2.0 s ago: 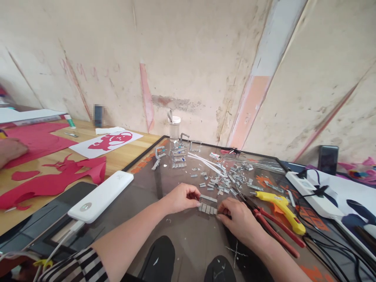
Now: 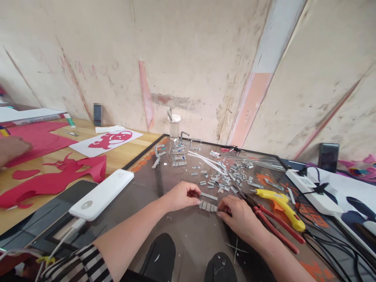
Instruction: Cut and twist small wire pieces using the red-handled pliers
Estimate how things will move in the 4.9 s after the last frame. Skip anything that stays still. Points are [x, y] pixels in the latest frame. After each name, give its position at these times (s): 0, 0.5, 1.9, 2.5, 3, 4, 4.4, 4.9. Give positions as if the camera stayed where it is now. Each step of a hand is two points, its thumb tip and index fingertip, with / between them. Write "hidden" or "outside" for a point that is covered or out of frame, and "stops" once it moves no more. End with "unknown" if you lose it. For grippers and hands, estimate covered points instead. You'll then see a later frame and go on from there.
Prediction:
left hand: [201, 203]/[201, 200] [201, 203]/[201, 200] [190, 199]/[202, 195] [193, 190]/[198, 190] [194, 185]/[197, 186] [189, 173]/[182, 184] [188, 172]/[186, 178] [189, 174]/[189, 176]
right hand: [222, 212]/[222, 213] [222, 212]/[223, 213] [223, 212]/[221, 212] [228, 206]/[222, 206] [235, 197]/[231, 187] [258, 178]/[254, 181] [273, 176]/[274, 173] [234, 195]/[225, 186]

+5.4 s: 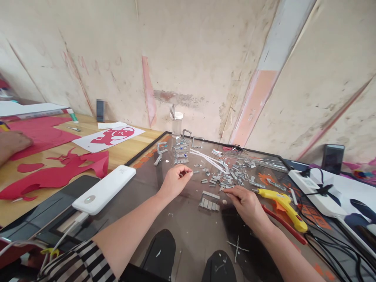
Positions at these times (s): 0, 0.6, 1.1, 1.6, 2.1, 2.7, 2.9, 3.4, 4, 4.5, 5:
gray metal strip assembly: [210, 202] [210, 202] [210, 202] [210, 202] [210, 202] [210, 202] [210, 202] [210, 202] [210, 202] [205, 197] [195, 187]
left hand: [192, 173]/[192, 174] [193, 173]/[193, 175] [193, 173]/[193, 175] [192, 173]/[193, 175] [192, 173]/[193, 175] [192, 173]/[193, 175] [193, 174]/[193, 175] [194, 202]/[199, 191] [202, 211]/[201, 200] [197, 203]/[194, 196] [187, 194]/[186, 187]
right hand: [230, 193]/[223, 193] [235, 187]/[233, 178] [256, 179]/[255, 173] [290, 176]/[290, 169] unknown

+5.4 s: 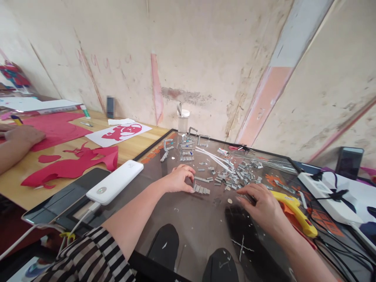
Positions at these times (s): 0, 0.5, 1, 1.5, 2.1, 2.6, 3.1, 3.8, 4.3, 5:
small round pale disc: [230, 201] [230, 201] hidden hidden hidden hidden hidden [240, 196] [236, 197] [237, 204]
left hand: [194, 193]/[193, 186] [196, 196]/[196, 188] [196, 196]/[196, 186] [186, 164]/[191, 162] [236, 228]/[235, 234] [228, 222]/[237, 218] [224, 220]/[232, 219] [241, 199]/[239, 192] [236, 195]/[237, 194] [237, 205]/[237, 203]
right hand: [240, 197]/[238, 194] [236, 199]/[234, 199] [235, 196]/[230, 197] [233, 195]/[232, 198] [237, 203]/[234, 203] [235, 194]/[229, 191] [233, 193]/[227, 193] [238, 195]/[235, 192] [239, 194]/[235, 191] [241, 196]/[238, 191]

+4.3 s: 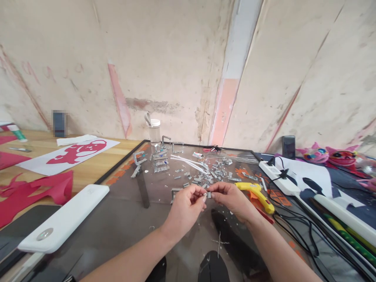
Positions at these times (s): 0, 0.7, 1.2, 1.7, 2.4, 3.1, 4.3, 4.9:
small round pale disc: [205, 198] [208, 204] hidden hidden hidden hidden hidden [211, 204]
left hand: [206, 197]/[207, 195] [209, 206]/[208, 204] [205, 227]/[213, 230] [204, 228]/[212, 230] [206, 227]/[211, 228] [206, 223]/[214, 224] [212, 203]/[215, 206] [212, 221]/[214, 223]
right hand: [209, 195]/[207, 192] [212, 195]/[210, 192] [213, 196]/[207, 192] [202, 192]/[197, 190] [218, 191]/[212, 189] [224, 233]/[219, 240] [228, 221]/[222, 223] [230, 222]/[224, 226]

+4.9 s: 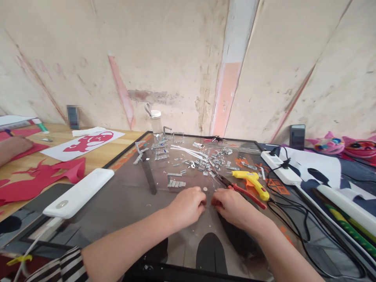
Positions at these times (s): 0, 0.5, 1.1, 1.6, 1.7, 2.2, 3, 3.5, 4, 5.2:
left hand: [203, 203]/[205, 205] [198, 208]/[200, 211] [200, 209]/[201, 209] [200, 209]/[201, 211] [200, 208]/[202, 209] [204, 204]/[202, 206] [204, 194]/[205, 204] [207, 200]/[203, 203] [205, 195]/[203, 202] [206, 203]/[201, 204]
right hand: [220, 206]/[215, 208] [215, 205]/[212, 211] [211, 206]/[209, 211] [214, 207]/[210, 211] [214, 206]/[210, 210] [211, 203]/[207, 206] [209, 200]/[209, 206] [210, 202]/[207, 204] [209, 197]/[208, 203] [211, 201]/[211, 207]

